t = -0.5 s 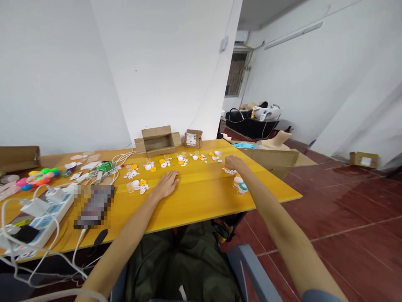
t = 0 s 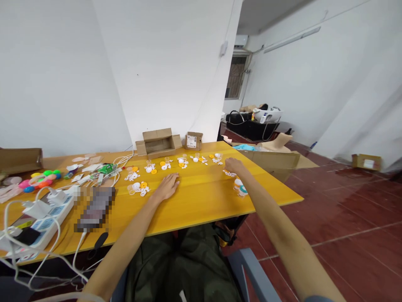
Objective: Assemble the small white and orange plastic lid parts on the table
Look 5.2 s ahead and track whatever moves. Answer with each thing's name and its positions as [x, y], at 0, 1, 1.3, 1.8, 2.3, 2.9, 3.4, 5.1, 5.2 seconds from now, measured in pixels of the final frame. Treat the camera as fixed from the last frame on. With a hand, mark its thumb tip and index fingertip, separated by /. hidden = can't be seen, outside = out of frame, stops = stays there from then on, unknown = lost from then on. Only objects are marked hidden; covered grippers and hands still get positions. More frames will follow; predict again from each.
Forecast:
right hand: [223, 169]/[221, 165] [224, 167]/[222, 168] [222, 168]/[219, 167] [230, 171]/[228, 166] [232, 170]/[229, 166] [234, 167]/[229, 167] [231, 161]/[227, 163] [228, 163]/[224, 166] [229, 164]/[225, 167]

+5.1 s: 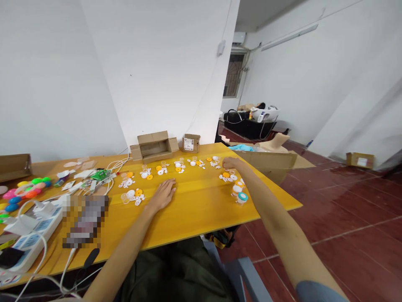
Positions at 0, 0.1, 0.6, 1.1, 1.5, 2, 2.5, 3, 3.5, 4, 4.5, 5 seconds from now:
white and orange plastic lid: [242, 182] [242, 182] [242, 182] [242, 182] [242, 182] [242, 182] [242, 182] [242, 182] [242, 182] [242, 182] [247, 184] [250, 185]
left hand: [174, 189]/[177, 186] [174, 189]/[177, 186] [173, 189]/[177, 185] [174, 188]/[178, 185] [175, 190]/[178, 186] [175, 190]/[178, 186] [175, 190]/[179, 186] [174, 191]/[178, 186] [175, 190]/[179, 186] [175, 188]/[177, 185] [173, 188]/[173, 184] [166, 188]/[165, 183]
right hand: [225, 166]/[222, 169] [227, 168]/[222, 170] [224, 165]/[221, 166] [207, 171]/[213, 163] [216, 169]/[231, 165] [226, 166]/[237, 163] [206, 169]/[211, 170] [207, 168]/[209, 167] [206, 172]/[207, 174] [215, 184]/[215, 179] [230, 173]/[231, 171] [252, 177]/[253, 177]

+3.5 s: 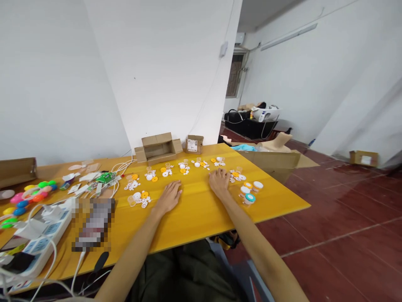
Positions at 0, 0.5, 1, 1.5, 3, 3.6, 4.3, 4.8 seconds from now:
white and orange plastic lid: [258, 185] [258, 185] [258, 186] [258, 187] [186, 195] [177, 191] stops
small clear plastic jar: [256, 190] [256, 190] [257, 190] [257, 190] [186, 197] [180, 191] stops
left hand: [180, 191]/[183, 187] [179, 190]/[181, 187] [178, 189]/[178, 185] [171, 190]/[169, 185] [182, 190]/[184, 186] [176, 184]/[177, 182] [179, 190]/[178, 185] [177, 186]/[178, 184]
right hand: [210, 174]/[211, 175] [220, 185]/[220, 180] [235, 174]/[236, 171] [257, 178]/[258, 177] [180, 195]/[179, 187] [173, 191]/[178, 185] [176, 186]/[178, 189] [175, 187]/[175, 183]

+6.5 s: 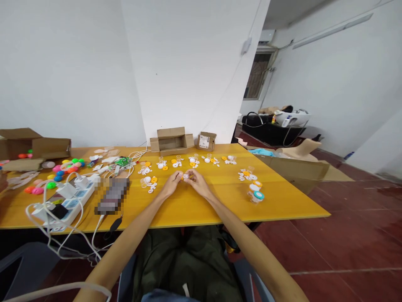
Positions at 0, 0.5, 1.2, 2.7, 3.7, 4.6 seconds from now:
small clear plastic jar: [189, 178] [190, 176] [199, 172] stops
left hand: [184, 174]/[185, 177] [183, 173]/[184, 178] [183, 174]/[179, 173] [186, 183]/[187, 176] stops
right hand: [182, 179]/[184, 177] [182, 179]/[185, 177] [193, 172]/[194, 170] [184, 181]/[181, 182] [185, 181]/[183, 185] [185, 181]/[185, 186]

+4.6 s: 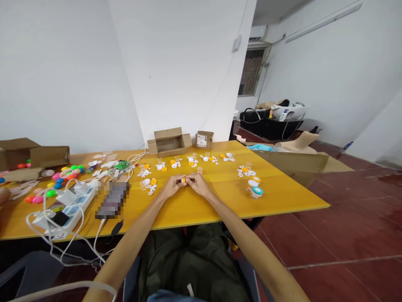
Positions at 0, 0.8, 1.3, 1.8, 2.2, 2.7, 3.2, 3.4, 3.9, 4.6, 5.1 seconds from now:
left hand: [187, 184]/[189, 182] [185, 184]/[186, 178] [176, 180]/[179, 175] [182, 178]/[186, 176] [186, 178]/[187, 178] [187, 179]/[187, 181] [186, 176]/[185, 176] [186, 177]/[185, 177] [187, 178]/[185, 178] [183, 177]/[185, 178] [189, 179]/[192, 182]
right hand: [185, 182]/[185, 187] [185, 179]/[182, 181] [185, 178]/[185, 178] [184, 180]/[184, 178] [183, 183]/[184, 179] [184, 183]/[184, 179] [182, 180]/[183, 180] [183, 177]/[183, 179] [185, 174]/[188, 183] [186, 171]/[188, 183] [195, 166]/[194, 173]

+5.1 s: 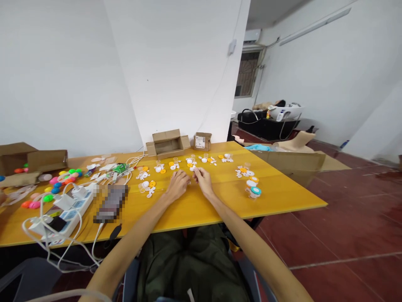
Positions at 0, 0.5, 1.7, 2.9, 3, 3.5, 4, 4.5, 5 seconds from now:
left hand: [188, 181]/[191, 184] [187, 176]/[191, 178] [187, 175]/[186, 175] [187, 176]/[188, 175] [187, 176]/[188, 174] [188, 175]/[188, 175] [188, 174]/[188, 174] [189, 175]/[189, 176] [189, 177]/[189, 182]
right hand: [193, 168]/[192, 175] [192, 168]/[191, 172] [184, 175]/[186, 183] [186, 175]/[186, 183] stops

